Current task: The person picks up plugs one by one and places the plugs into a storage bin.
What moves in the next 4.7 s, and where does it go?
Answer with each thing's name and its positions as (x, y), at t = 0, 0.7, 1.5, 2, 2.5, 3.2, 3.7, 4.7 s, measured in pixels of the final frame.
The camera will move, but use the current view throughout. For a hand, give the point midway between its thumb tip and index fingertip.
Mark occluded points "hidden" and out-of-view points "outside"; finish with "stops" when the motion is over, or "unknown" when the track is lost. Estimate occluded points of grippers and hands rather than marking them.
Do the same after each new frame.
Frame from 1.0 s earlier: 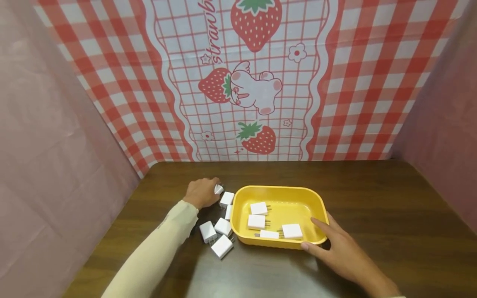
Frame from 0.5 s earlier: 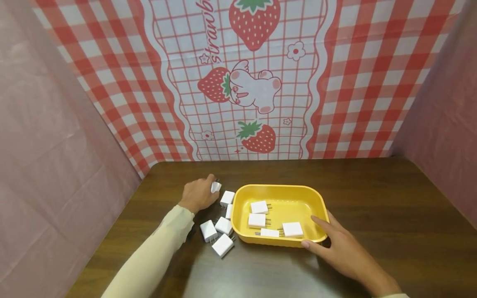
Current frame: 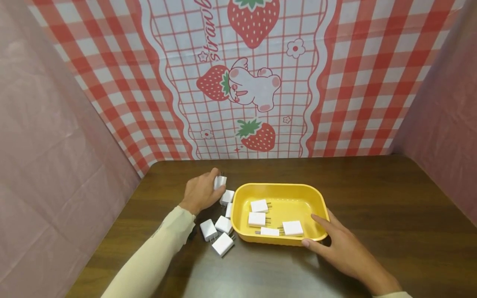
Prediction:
white charger plug: (220, 182) (232, 179) (257, 185) (272, 199) (280, 213) stops
left hand: (226, 179) (238, 177) (262, 184) (277, 197) (283, 202) (262, 194) (249, 192) (233, 205)

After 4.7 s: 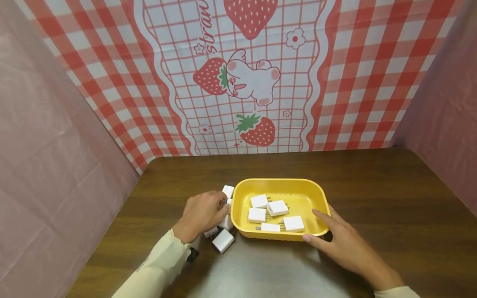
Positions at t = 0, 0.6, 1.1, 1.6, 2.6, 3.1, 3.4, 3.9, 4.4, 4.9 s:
white charger plug: (225, 222) (225, 222) (225, 219) (224, 219) (225, 219) (225, 219) (224, 219) (220, 212) (220, 202) (233, 194)
left hand: (232, 202) (230, 216) (228, 221) (229, 219) (230, 218) (230, 217) (230, 216) (225, 208) (227, 196) (240, 189)

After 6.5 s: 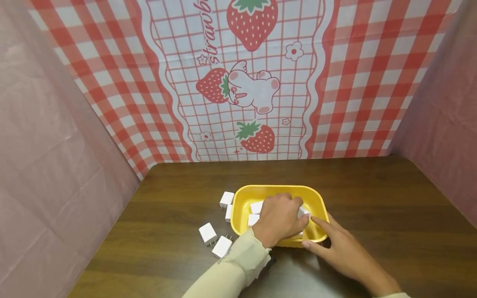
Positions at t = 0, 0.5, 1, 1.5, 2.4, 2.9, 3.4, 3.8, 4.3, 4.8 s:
left hand: (305, 210) (307, 210) (304, 210) (299, 208) (269, 196) (239, 190) (232, 199) (236, 209) (239, 210) (241, 213)

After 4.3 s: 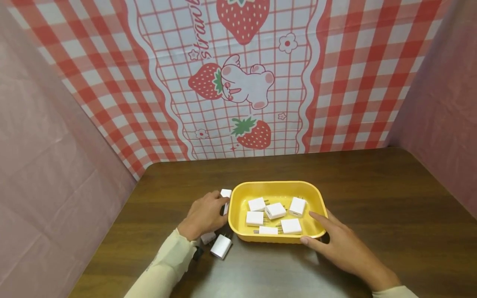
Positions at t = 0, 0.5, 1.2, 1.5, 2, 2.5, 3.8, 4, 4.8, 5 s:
white charger plug: (226, 209) (226, 211) (225, 213) (225, 214) (224, 214) (222, 214) (219, 199) (221, 198) (239, 196) (245, 198)
left hand: (237, 208) (239, 211) (236, 212) (235, 213) (232, 217) (228, 218) (226, 200) (228, 199) (244, 198) (249, 200)

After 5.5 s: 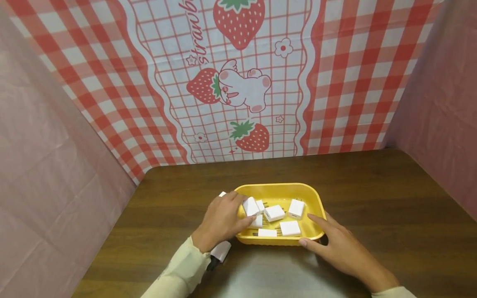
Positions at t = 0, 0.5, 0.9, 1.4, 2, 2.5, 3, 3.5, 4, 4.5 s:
white charger plug: (250, 207) (250, 216) (247, 223) (244, 229) stops
left hand: (255, 208) (255, 217) (253, 213) (240, 202) (227, 197) (228, 198) (232, 194) (235, 197) stops

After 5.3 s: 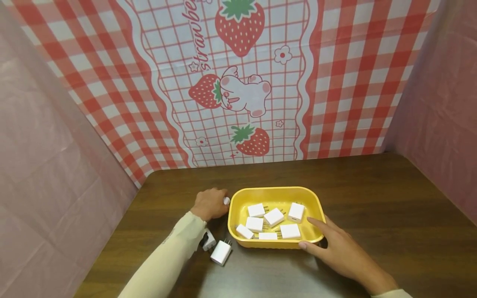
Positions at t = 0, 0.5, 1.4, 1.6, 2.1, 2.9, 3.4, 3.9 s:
white charger plug: (227, 200) (224, 194) (227, 182) (230, 180) (244, 179) (280, 200) (288, 203) (283, 204)
left hand: (233, 200) (229, 192) (236, 174) (238, 175) (252, 176) (286, 197) (288, 198) (279, 199)

